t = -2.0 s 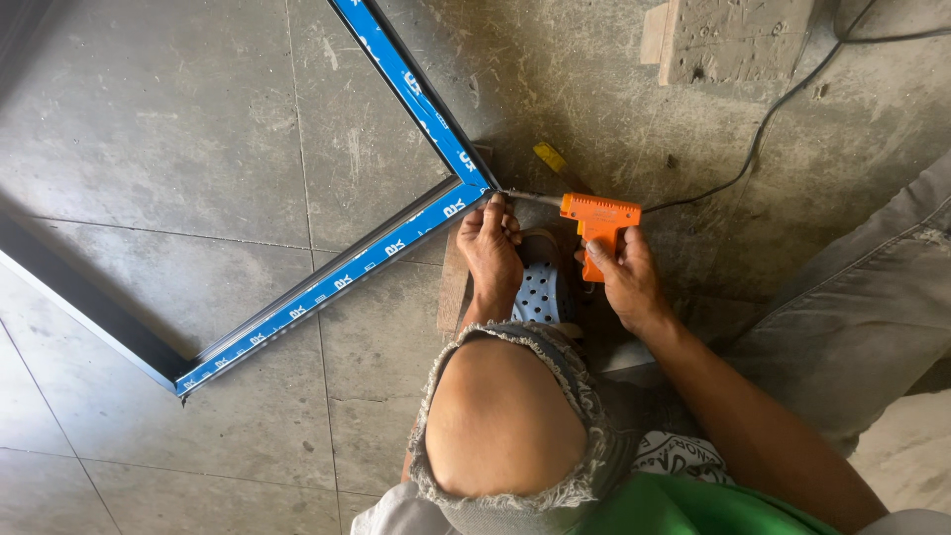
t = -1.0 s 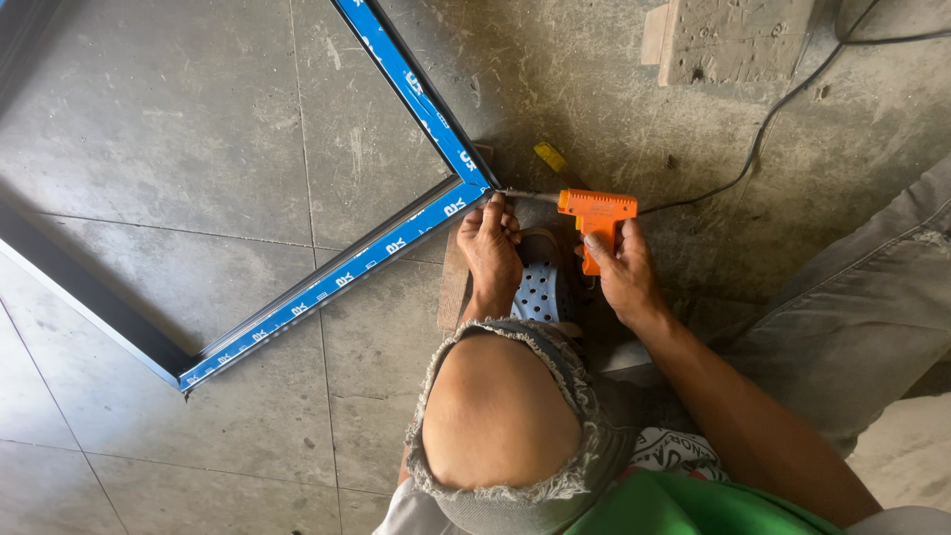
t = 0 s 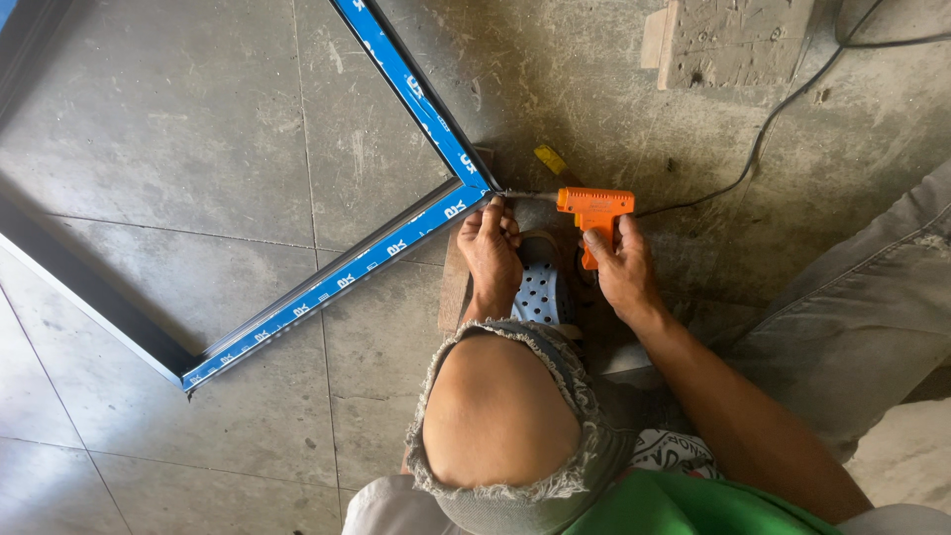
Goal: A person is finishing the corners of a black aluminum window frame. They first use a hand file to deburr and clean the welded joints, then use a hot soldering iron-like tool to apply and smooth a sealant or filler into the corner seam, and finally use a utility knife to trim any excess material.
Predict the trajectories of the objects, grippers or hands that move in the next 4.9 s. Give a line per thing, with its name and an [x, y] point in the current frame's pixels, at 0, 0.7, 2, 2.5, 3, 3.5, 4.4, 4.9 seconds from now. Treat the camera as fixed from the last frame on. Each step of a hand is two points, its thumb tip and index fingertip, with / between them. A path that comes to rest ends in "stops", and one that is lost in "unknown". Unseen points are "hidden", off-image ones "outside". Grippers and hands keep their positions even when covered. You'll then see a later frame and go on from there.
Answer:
left hand: [501, 207]/[501, 218] [501, 205]/[501, 217] [499, 190]/[508, 180] [498, 191]/[509, 181] [498, 191]/[508, 185] [510, 191]/[512, 183] [500, 207]/[503, 212] [500, 206]/[504, 216]

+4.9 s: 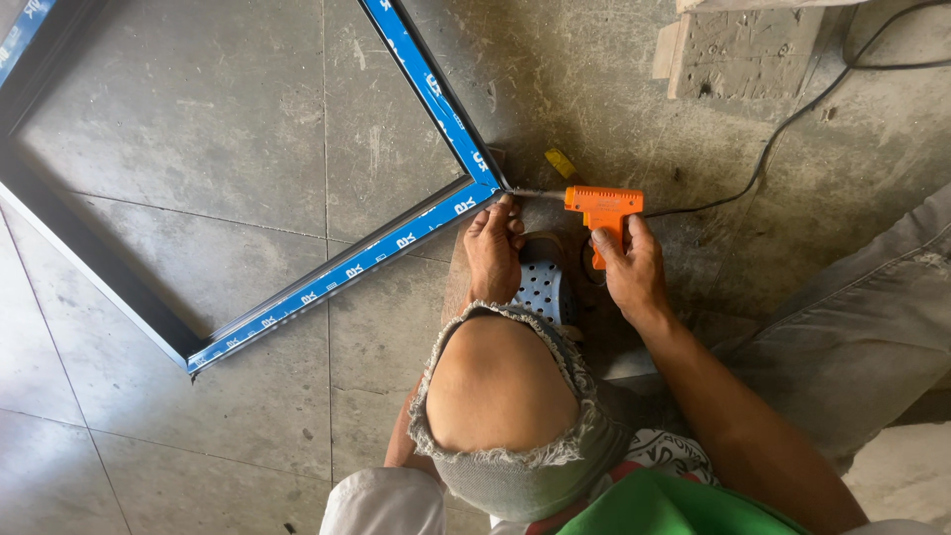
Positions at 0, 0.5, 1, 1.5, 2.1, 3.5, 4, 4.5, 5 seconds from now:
orange soldering gun: [602, 210] [602, 209] [602, 208] [646, 150] stops
left hand: [509, 205]/[512, 215] [509, 204]/[510, 213] [509, 205]/[511, 214] [508, 206]/[509, 214] [510, 205]/[514, 216] [502, 208]/[510, 215] [499, 211]/[507, 217] [514, 198]/[518, 211] [582, 180]/[569, 186]
right hand: [596, 235]/[604, 231] [598, 236]/[605, 230] [597, 235]/[603, 228] [619, 188]/[655, 173] [507, 193]/[504, 194] [505, 196]/[505, 196] [512, 197]/[503, 206] [636, 273]/[634, 275] [623, 282]/[627, 274]

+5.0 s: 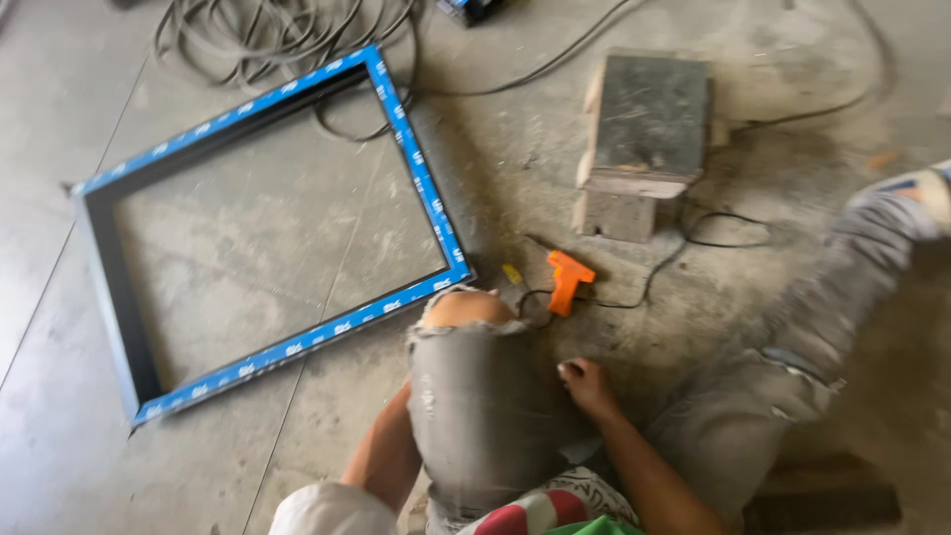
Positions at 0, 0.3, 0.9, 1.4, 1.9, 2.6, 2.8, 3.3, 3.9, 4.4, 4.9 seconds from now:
orange soldering gun: [566, 273] [566, 273] [566, 273] [566, 273] [575, 276] [540, 292] [516, 289] [506, 290] stops
left hand: [526, 277]/[518, 284] [504, 247]/[489, 248] [300, 413]/[272, 410] [453, 363]/[421, 337] [463, 310]/[436, 279] [482, 273]/[449, 265] stops
right hand: [557, 370]/[561, 368] [570, 392]/[570, 398] [547, 375]/[553, 371] [558, 385]/[561, 381] [554, 293]/[603, 288] [526, 310]/[550, 287] [513, 313]/[526, 280] [505, 313]/[514, 280] stops

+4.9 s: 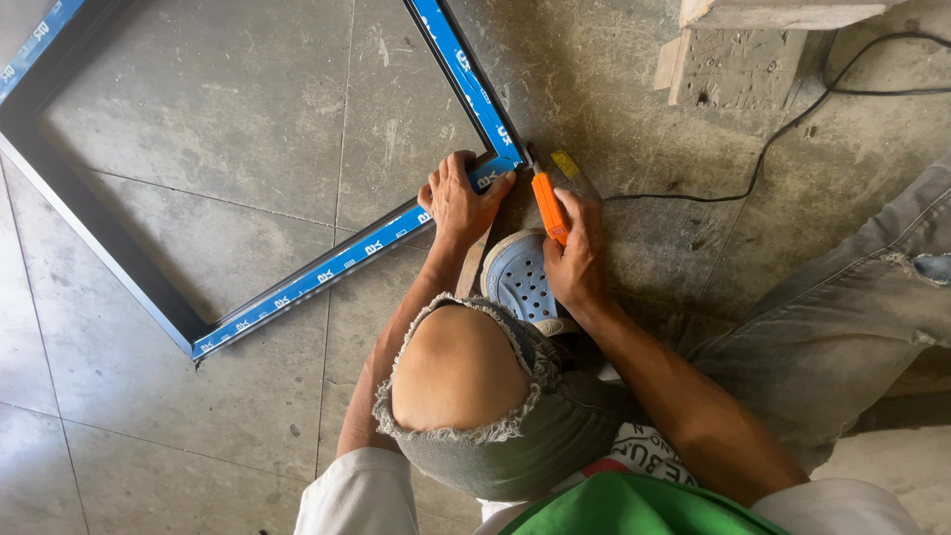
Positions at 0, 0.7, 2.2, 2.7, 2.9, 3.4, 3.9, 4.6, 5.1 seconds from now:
orange soldering gun: [548, 204] [548, 202] [544, 201] [544, 201] [543, 201] [543, 203] [543, 199] [554, 196] [664, 207]
left hand: [517, 185]/[475, 169] [516, 185]/[475, 169] [517, 186]/[476, 169] [517, 186]/[476, 169] [517, 185]/[476, 168] [517, 185]/[476, 169] [517, 186]/[476, 168] [511, 184]/[475, 163] [534, 165]/[536, 181]
right hand: [558, 239]/[562, 196] [557, 239]/[558, 195] [558, 239]/[559, 193] [554, 239]/[556, 196] [555, 239]/[556, 194] [555, 241]/[555, 195] [555, 239]/[556, 194] [565, 236]/[568, 190] [633, 238]/[683, 205]

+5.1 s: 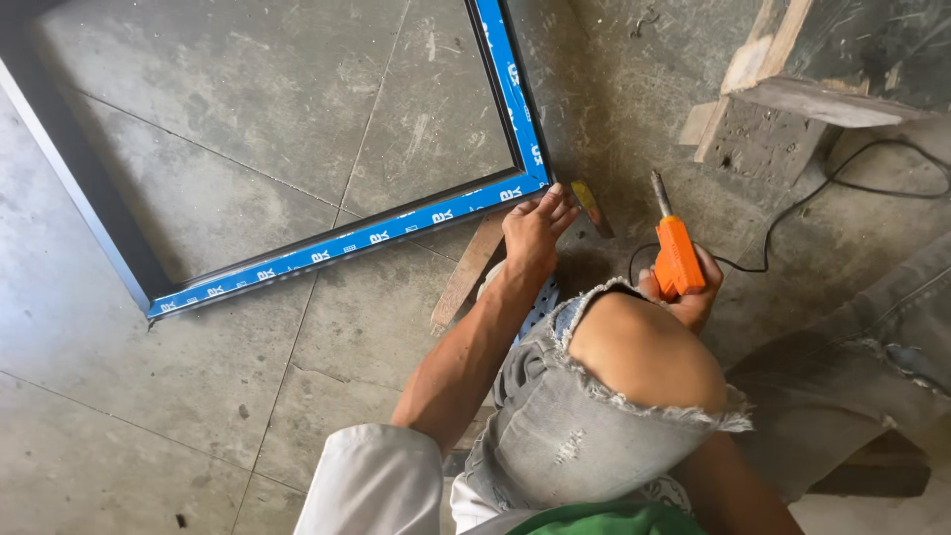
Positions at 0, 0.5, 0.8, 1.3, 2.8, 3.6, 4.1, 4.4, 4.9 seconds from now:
orange soldering gun: [678, 254] [673, 242] [655, 236] [641, 238] [822, 291] outside outside [932, 503] outside
left hand: [560, 188]/[556, 204] [559, 190]/[558, 205] [563, 197]/[561, 202] [559, 205]/[558, 203] [654, 226]/[646, 231] [866, 521]/outside outside/[873, 534] [764, 347]/outside outside
right hand: [639, 277]/[693, 256] [650, 262]/[680, 252] [647, 258]/[659, 255] [634, 255]/[643, 258] [768, 312]/[832, 309] [906, 522]/outside [896, 489]/outside [874, 498]/outside [918, 484]/outside

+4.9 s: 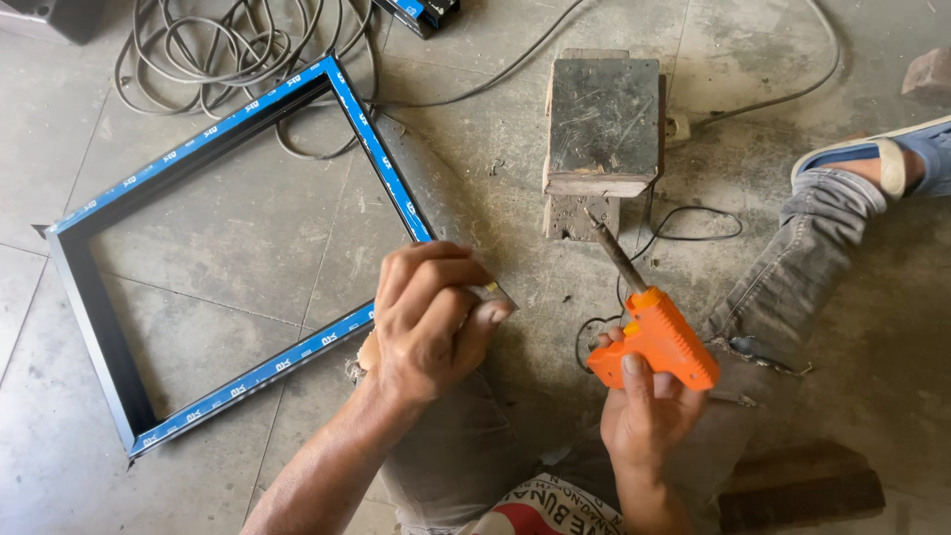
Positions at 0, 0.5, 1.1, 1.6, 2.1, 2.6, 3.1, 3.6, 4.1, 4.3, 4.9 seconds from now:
orange soldering gun: [658, 340] [535, 287] [490, 277] [504, 262] [575, 197] [571, 198] [566, 207] [562, 196] [567, 199] stops
knife blade with yellow grip: [490, 286] [490, 286] [488, 282] [523, 257] [656, 162] [608, 177] [610, 163] [600, 171] [593, 175] [591, 170] [612, 149]
left hand: [507, 304]/[478, 314] [559, 333]/[539, 280] [507, 300]/[482, 278] [519, 292]/[500, 271] [580, 227]/[566, 222] [576, 228]/[563, 222] [581, 224]/[558, 220] [575, 221]/[557, 214] [566, 226]/[565, 210] stops
right hand: [634, 367]/[669, 341] [552, 331]/[560, 315] [486, 299]/[488, 256] [530, 272]/[530, 256] [665, 183]/[683, 184] [605, 173]/[613, 174] [609, 183]/[621, 171] [608, 178]/[608, 178] [621, 180]/[617, 180] [615, 178]/[613, 177] [620, 167]/[618, 168]

